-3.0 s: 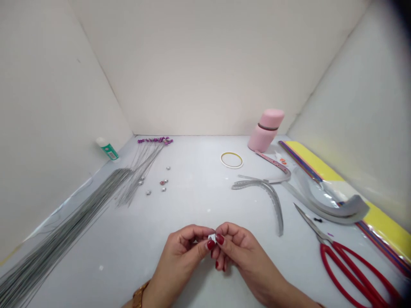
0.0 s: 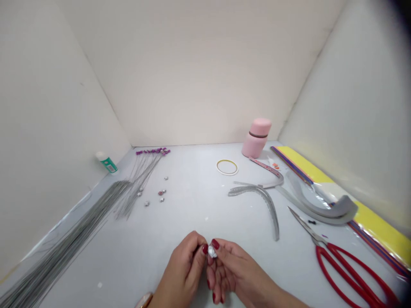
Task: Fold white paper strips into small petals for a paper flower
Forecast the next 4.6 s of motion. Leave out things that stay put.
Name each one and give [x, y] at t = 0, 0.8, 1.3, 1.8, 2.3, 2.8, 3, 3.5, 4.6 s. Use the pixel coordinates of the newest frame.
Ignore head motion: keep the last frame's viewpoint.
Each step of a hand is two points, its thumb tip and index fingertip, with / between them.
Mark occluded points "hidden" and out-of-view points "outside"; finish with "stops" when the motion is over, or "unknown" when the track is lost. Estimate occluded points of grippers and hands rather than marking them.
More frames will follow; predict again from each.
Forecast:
small folded white paper piece: [212, 251] [210, 256] [209, 253] [209, 258] [209, 253] [209, 251] [209, 251] [212, 261] [210, 244]
left hand: [205, 245]/[209, 261] [208, 244]/[209, 261] [208, 242]/[208, 260] [209, 246]/[209, 260] [200, 250]/[204, 264] [203, 250]/[205, 264] [203, 251]/[206, 265] [209, 247]/[209, 263] [210, 248]/[213, 250]
right hand: [213, 236]/[209, 261] [210, 242]/[208, 265] [211, 244]/[208, 269] [211, 248]/[212, 274] [211, 245]/[212, 268] [208, 256]/[211, 274] [206, 255]/[214, 275] [210, 250]/[220, 271] [213, 242]/[212, 264]

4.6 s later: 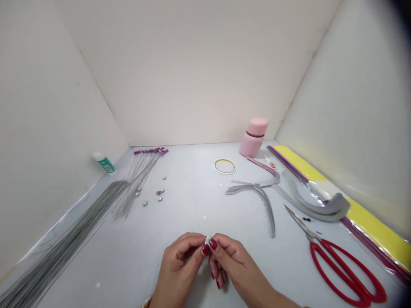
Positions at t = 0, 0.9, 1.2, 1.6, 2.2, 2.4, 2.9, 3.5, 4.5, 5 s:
small folded white paper piece: [208, 241] [209, 252] [210, 253] [204, 249] [207, 250] [206, 247] [207, 249] [204, 244] [210, 244] [206, 242]
left hand: [208, 245]/[212, 247] [211, 257]/[216, 250] [212, 256]/[213, 255] [211, 250]/[205, 253] [210, 252]/[214, 252] [210, 251]/[214, 245] [211, 253]/[216, 253] [210, 247]/[208, 243] [217, 249]/[218, 250] [211, 246]/[211, 247]
right hand: [211, 240]/[210, 261] [212, 243]/[215, 257] [210, 243]/[217, 253] [215, 235]/[215, 245] [216, 243]/[218, 254] [213, 241]/[214, 252] [213, 245]/[216, 258] [212, 240]/[212, 249] [213, 238]/[214, 244] [256, 233]/[252, 228]

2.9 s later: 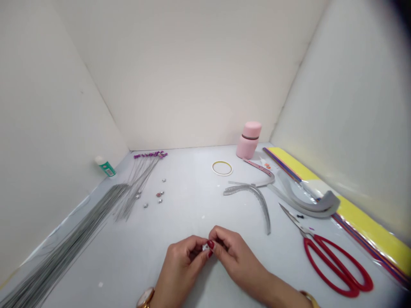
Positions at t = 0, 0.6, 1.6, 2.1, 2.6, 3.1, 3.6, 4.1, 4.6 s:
small folded white paper piece: [205, 246] [203, 241] [208, 241] [205, 239] [207, 241] [205, 234] [207, 236] stops
red-handled scissors: [309, 238] [309, 238] [309, 238] [309, 238] [321, 238] [240, 227] [231, 230] stops
small black scrap: [300, 216] [300, 216] [300, 216] [300, 216] [300, 216] [300, 216] [300, 216] [297, 214] [293, 211]
left hand: [210, 249]/[214, 250] [209, 244]/[207, 241] [215, 245]/[217, 247] [210, 243]/[209, 243] [213, 244]/[211, 241] [205, 235]/[206, 235] [210, 238]/[208, 236] stops
right hand: [211, 242]/[215, 254] [211, 236]/[211, 246] [211, 236]/[213, 241] [251, 229]/[248, 225] [342, 271]/[325, 238] [245, 246]/[233, 212] [243, 245]/[236, 224] [301, 211]/[301, 216] [297, 208]/[294, 211]

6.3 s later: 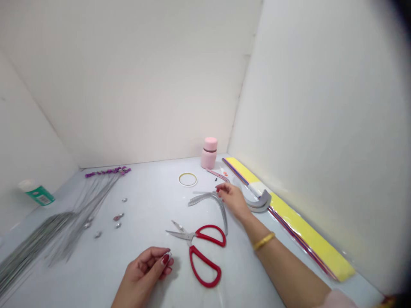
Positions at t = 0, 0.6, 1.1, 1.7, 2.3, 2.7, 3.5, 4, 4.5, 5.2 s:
red-handled scissors: [194, 240] [195, 239] [195, 232] [192, 256] [188, 261] [187, 260] [187, 259] [188, 259] [188, 259] [248, 228]
left hand: [172, 253]/[172, 253] [168, 249]/[167, 248] [165, 249]/[165, 250] [163, 249]/[162, 250] [167, 253]/[165, 254] [165, 251]/[164, 253] [167, 254]/[164, 259] [166, 251]/[165, 259] [167, 252]/[168, 257] [164, 254]/[167, 255]
right hand: [216, 189]/[215, 187] [206, 253]/[200, 241] [207, 251]/[196, 229] [203, 272]/[180, 249] [201, 280]/[175, 257] [200, 275]/[177, 251] [200, 262]/[179, 246] [202, 267]/[178, 249] [200, 269]/[178, 250] [250, 232]/[244, 222]

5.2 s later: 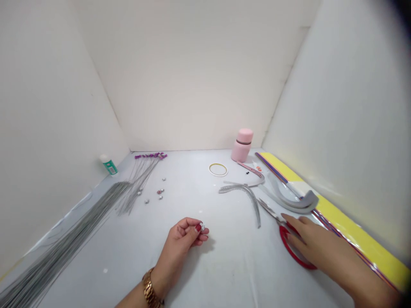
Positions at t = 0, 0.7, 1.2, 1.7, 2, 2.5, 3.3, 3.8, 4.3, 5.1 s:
small folded white paper piece: [202, 228] [206, 230] [208, 231] [207, 232] [207, 235] [209, 238] [209, 241] [207, 238] [209, 233] [209, 237]
left hand: [201, 224]/[203, 226] [206, 228]/[211, 229] [207, 231]/[211, 232] [205, 233]/[207, 234] [205, 237]/[208, 239] [203, 243]/[211, 238] [203, 245]/[211, 245] [202, 241]/[207, 246] [204, 240]/[213, 232] [203, 245]/[213, 237]
right hand: [287, 228]/[279, 217] [208, 226]/[210, 242] [210, 225]/[211, 243] [211, 236]/[209, 243] [212, 241]/[206, 247] [213, 243]/[209, 250] [215, 245]/[210, 254] [210, 239]/[210, 253] [212, 230]/[213, 248] [213, 240]/[210, 249]

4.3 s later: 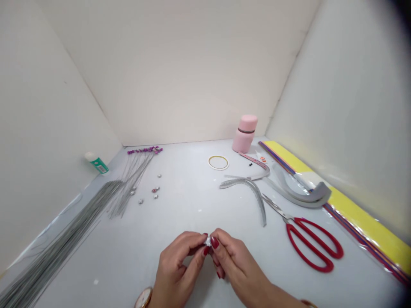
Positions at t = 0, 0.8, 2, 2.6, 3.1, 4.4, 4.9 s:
left hand: [203, 250]/[213, 242] [202, 256]/[213, 249] [201, 252]/[208, 255] [204, 250]/[211, 244] [203, 248]/[209, 238] [203, 250]/[211, 248] [203, 248]/[209, 249]
right hand: [212, 239]/[213, 259] [213, 249]/[210, 259] [215, 254]/[208, 263] [212, 241]/[211, 254] [212, 236]/[211, 252] [216, 246]/[208, 247] [212, 243]/[205, 246]

